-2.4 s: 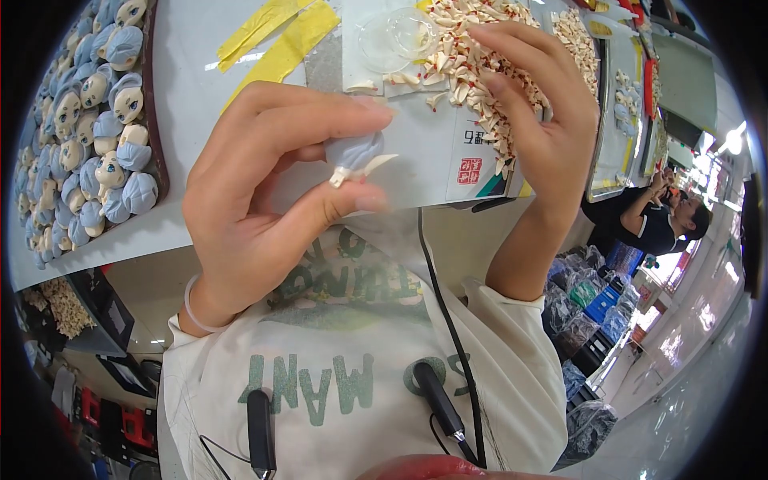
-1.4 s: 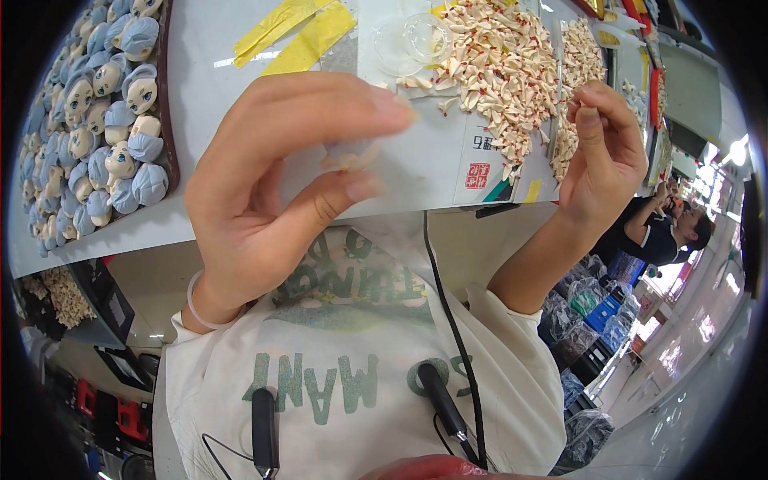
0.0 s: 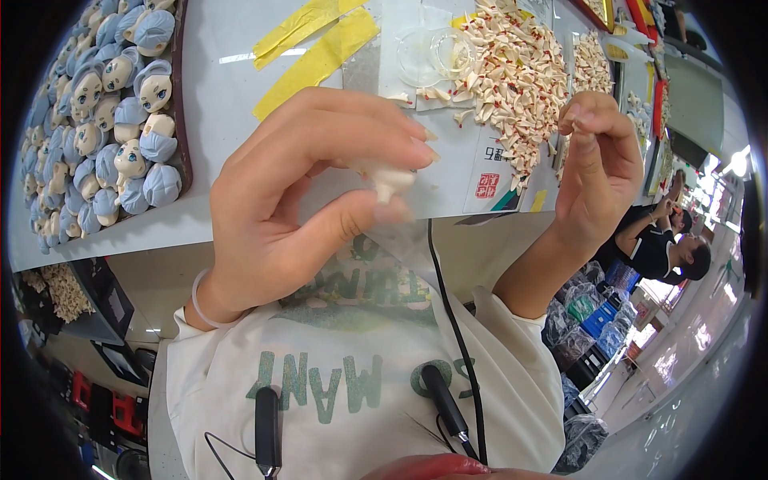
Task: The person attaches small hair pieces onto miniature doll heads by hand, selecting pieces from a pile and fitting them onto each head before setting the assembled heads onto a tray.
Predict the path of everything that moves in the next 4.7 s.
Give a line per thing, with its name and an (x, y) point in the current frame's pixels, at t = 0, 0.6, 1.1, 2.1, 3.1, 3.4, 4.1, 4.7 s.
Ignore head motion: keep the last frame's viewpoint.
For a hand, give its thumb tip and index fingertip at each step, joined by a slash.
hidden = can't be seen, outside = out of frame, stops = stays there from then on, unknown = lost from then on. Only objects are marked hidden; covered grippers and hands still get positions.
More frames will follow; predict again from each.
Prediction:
blue-haired doll head: (389, 178) (389, 183) (387, 191) (383, 176) (388, 195) stops
small cream piece with red mark: (576, 125) (587, 118) (577, 122) (578, 174) (522, 79) (535, 71) (554, 89) (487, 60)
left hand: (400, 216)/(396, 153) (403, 222)/(399, 161) (394, 225)/(399, 166) (389, 212)/(395, 150) (400, 247)/(392, 165) (401, 249)/(396, 169) (401, 252)/(398, 177) (402, 260)/(389, 163)
right hand: (574, 132)/(580, 113) (596, 137)/(592, 111) (585, 137)/(582, 110) (578, 183)/(585, 173) (519, 96)/(538, 67) (529, 81)/(550, 63) (558, 103)/(565, 74) (489, 73)/(517, 47)

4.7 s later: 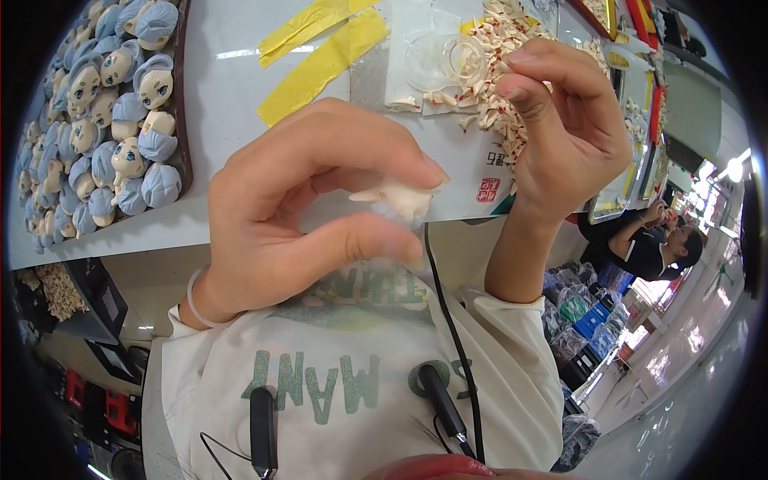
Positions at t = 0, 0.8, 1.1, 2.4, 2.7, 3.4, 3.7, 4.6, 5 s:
blue-haired doll head: (404, 200) (404, 182) (390, 180) (633, 158) (637, 142) hidden hidden hidden hidden
small cream piece with red mark: (503, 68) (491, 74) (455, 184) hidden hidden hidden hidden hidden hidden
left hand: (413, 269)/(403, 170) (427, 271)/(410, 147) (414, 273)/(384, 124) (425, 209)/(435, 170) (359, 192)/(369, 163) unknown
right hand: (504, 82)/(533, 58) (493, 85)/(514, 70) (441, 199)/(486, 174) (629, 151)/(633, 135) (636, 146)/(637, 130) (597, 127)/(601, 120) (614, 129)/(616, 125) (611, 128)/(614, 122) (622, 132)/(622, 128)

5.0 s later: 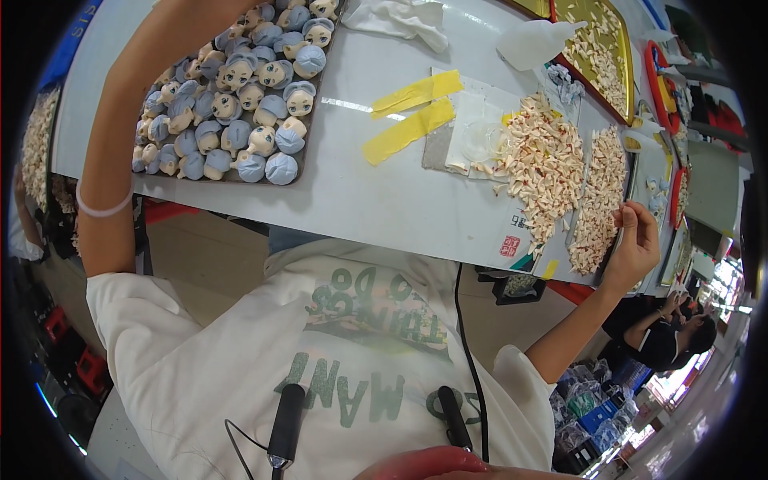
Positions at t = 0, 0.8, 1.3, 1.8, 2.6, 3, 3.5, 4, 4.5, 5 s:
small cream piece with red mark: hidden (615, 196) (611, 193) (544, 153) (500, 226) (454, 219) (449, 213) stops
small cream piece with red mark: hidden hidden hidden hidden hidden hidden hidden (551, 171) (583, 179) (564, 178)
left hand: outside (440, 258)/(450, 194) (444, 232)/(447, 170) (443, 247)/(457, 187) (446, 245)/(456, 180) (445, 252)/(455, 184) (441, 239)/(446, 177) (438, 230)/(443, 172) (445, 234)/(447, 174) (449, 248)/(455, 189)
right hand: (632, 211)/(633, 208) (616, 200)/(628, 193) (607, 195)/(619, 185) (549, 161)/(561, 145) (492, 212)/(520, 201) (443, 217)/(472, 217) (553, 198)/(566, 183) (563, 178)/(567, 167) (590, 193)/(594, 176) (566, 182)/(581, 167)

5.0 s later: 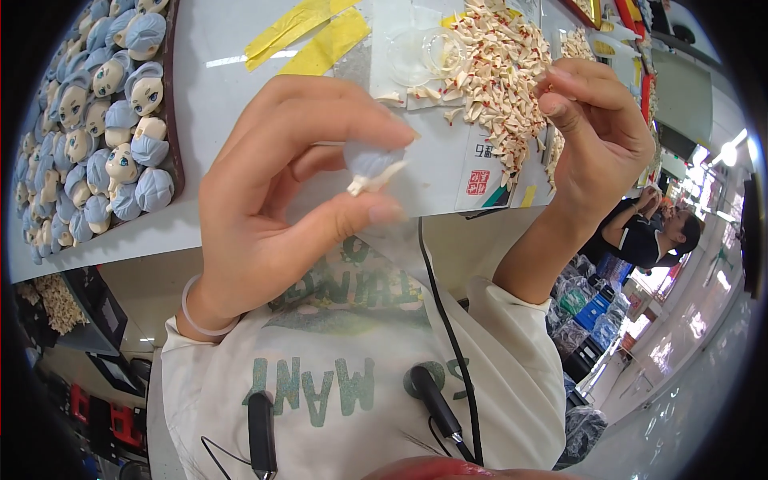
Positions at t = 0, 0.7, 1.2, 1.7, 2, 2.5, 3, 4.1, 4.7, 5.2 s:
blue-haired doll head: (373, 160) (384, 163) (380, 175) (353, 175) (350, 173) (575, 127) (622, 121) hidden hidden hidden
blue-haired doll head: hidden hidden hidden hidden hidden hidden hidden hidden (264, 194) (381, 164)
small cream piece with red mark: (389, 173) (361, 167) (338, 162) (316, 190) (311, 190) hidden hidden hidden hidden hidden
small cream piece with red mark: (539, 91) (483, 63) (489, 73) (387, 178) (379, 174) hidden hidden hidden hidden hidden
small cream piece with red mark: hidden hidden hidden hidden hidden hidden hidden hidden (568, 86) (605, 110)
left hand: (395, 221)/(383, 138) (390, 242)/(391, 191) (393, 258)/(385, 147) (380, 274)/(344, 121) (370, 243)/(343, 113) (388, 205)/(353, 84) (291, 187)/(314, 153) unknown
right hand: (542, 96)/(562, 77) (488, 66)/(512, 46) (475, 84)/(505, 69) (386, 183)/(416, 172) (378, 186)/(406, 177) (564, 132)/(593, 109) (617, 134)/(623, 114) (577, 113)/(581, 93) (580, 96)/(582, 91) (609, 115)/(616, 110)

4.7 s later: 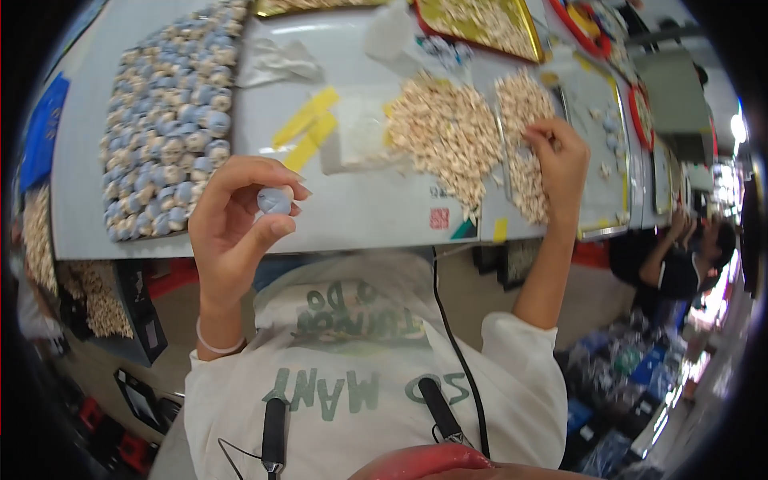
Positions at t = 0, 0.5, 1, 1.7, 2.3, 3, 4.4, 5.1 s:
blue-haired doll head: (275, 202) (340, 200) (335, 199) (327, 186) (343, 200) (357, 215) (349, 201) (338, 199)
small cream piece with red mark: (524, 131) (560, 139) (563, 151) (390, 134) (378, 205) (366, 218) (356, 210) (343, 211)
small cream piece with red mark: hidden hidden hidden hidden hidden hidden (507, 178) (449, 127)
left hand: (297, 225)/(289, 188) (339, 215)/(342, 181) (326, 204)/(338, 180) (320, 193)/(337, 163) (351, 225)/(346, 177) (366, 244)/(357, 191) (360, 233)/(345, 180) (354, 238)/(338, 171)
right hand: (536, 136)/(537, 131) (564, 141)/(569, 134) (568, 154)/(573, 141) (399, 126)/(401, 113) (373, 218)/(399, 190) (360, 221)/(380, 211) (505, 176)/(514, 161) (443, 131)/(460, 121)

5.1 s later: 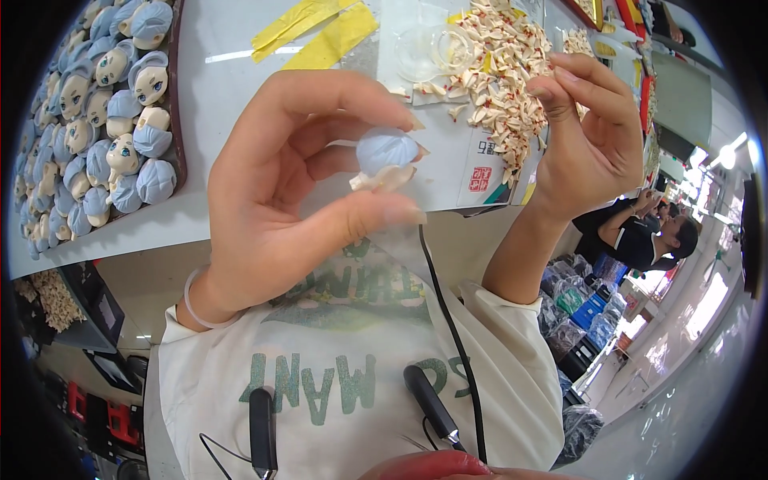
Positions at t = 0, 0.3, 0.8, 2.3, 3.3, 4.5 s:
blue-haired doll head: (386, 155) (384, 158) (406, 160) (425, 187) hidden hidden
small cream piece with red mark: (395, 178) (395, 171) (375, 155) hidden hidden hidden
small cream piece with red mark: (546, 73) (529, 67) (468, 73) hidden hidden hidden
left hand: (412, 226)/(387, 101) (407, 225)/(410, 144) (423, 227)/(423, 146) (412, 209)/(370, 63) unknown
right hand: (534, 74)/(568, 76) (522, 70)/(549, 61) (480, 71)/(497, 55) (413, 220)/(459, 137) (620, 164)/(630, 147) (587, 121)/(592, 114)

